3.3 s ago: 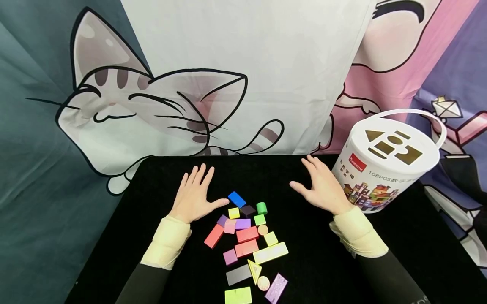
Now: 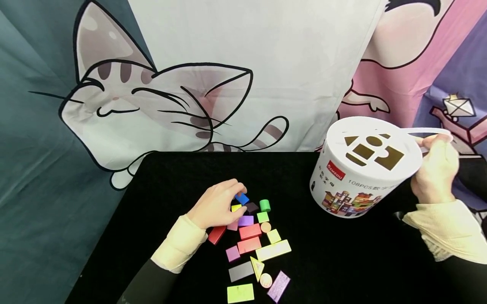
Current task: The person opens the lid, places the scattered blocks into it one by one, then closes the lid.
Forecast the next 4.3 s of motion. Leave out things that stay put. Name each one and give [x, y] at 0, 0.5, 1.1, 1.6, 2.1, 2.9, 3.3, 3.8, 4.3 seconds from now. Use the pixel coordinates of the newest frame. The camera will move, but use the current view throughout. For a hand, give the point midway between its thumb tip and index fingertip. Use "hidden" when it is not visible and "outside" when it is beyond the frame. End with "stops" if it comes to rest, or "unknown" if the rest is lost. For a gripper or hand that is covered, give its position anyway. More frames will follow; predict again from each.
white toy bucket with handle: [358, 179] [328, 184] [311, 183] [309, 178] [290, 170] [283, 171] stops
white shape-sorter lid: [374, 148] [335, 154] [320, 154] [314, 150] [293, 143] [285, 143] stops
left hand: [244, 203] [260, 188] [279, 164] [280, 168] [265, 160] [258, 160] [257, 151] [251, 135] [250, 132]
right hand: [435, 139] [392, 142] [373, 141] [364, 137] [339, 131] [324, 126] [321, 129] [319, 127] [315, 127]

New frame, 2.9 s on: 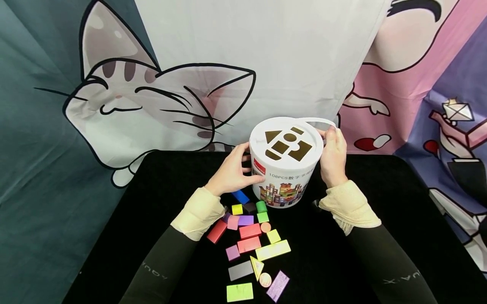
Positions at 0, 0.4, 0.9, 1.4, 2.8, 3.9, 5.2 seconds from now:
white shape-sorter lid: [286, 144] [286, 144] [286, 144] [286, 144] [286, 144] [285, 142] [297, 117]
left hand: [260, 160] [259, 152] [253, 135] [252, 133] [252, 139] [262, 152] [262, 155]
right hand: [326, 128] [322, 130] [320, 128] [316, 129] [300, 131] [280, 169] [300, 141]

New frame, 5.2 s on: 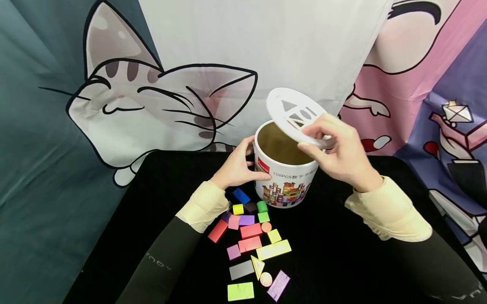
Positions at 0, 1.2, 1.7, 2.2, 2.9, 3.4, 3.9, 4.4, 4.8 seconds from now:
white shape-sorter lid: [300, 117] hidden hidden [381, 187] stops

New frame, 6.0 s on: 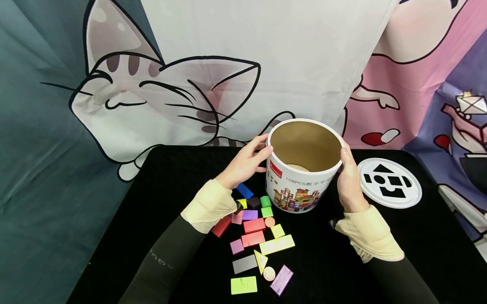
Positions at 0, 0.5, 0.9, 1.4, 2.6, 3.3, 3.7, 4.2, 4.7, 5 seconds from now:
red rectangular block: [221, 226] [221, 226] [221, 226] [223, 224] [226, 181] [275, 137] [300, 136] [313, 141] hidden hidden
left hand: [272, 141] [251, 156] [235, 185] [224, 221] [225, 184] [277, 138] [301, 137] [311, 143] [321, 143] [319, 145]

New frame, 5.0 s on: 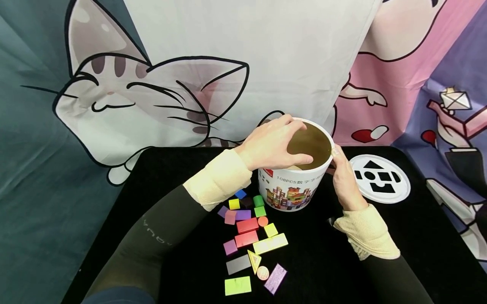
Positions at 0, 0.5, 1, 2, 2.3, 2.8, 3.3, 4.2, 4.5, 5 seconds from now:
blue rectangular block: [240, 194] [240, 194] [240, 194] [240, 194] [240, 194] [238, 190] [238, 191] [237, 175] [240, 160] [245, 140]
left hand: [309, 144] [300, 142] [277, 138] [249, 171] [244, 179] [239, 190] [237, 193] [236, 176] [238, 162] [240, 141]

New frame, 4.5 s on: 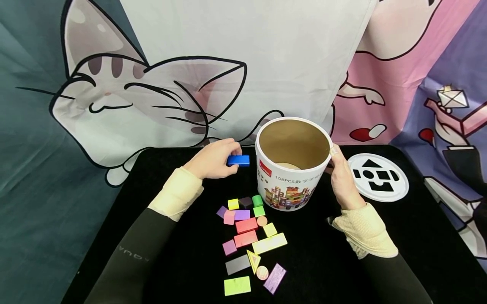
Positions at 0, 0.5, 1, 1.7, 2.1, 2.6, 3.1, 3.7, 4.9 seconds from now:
blue rectangular block: [238, 160] [242, 140] [255, 128] [289, 134] [295, 136] hidden hidden hidden hidden
left hand: [236, 162] [239, 141] [253, 129] [287, 133] [293, 135] [299, 141] [291, 139] [266, 141] [233, 201]

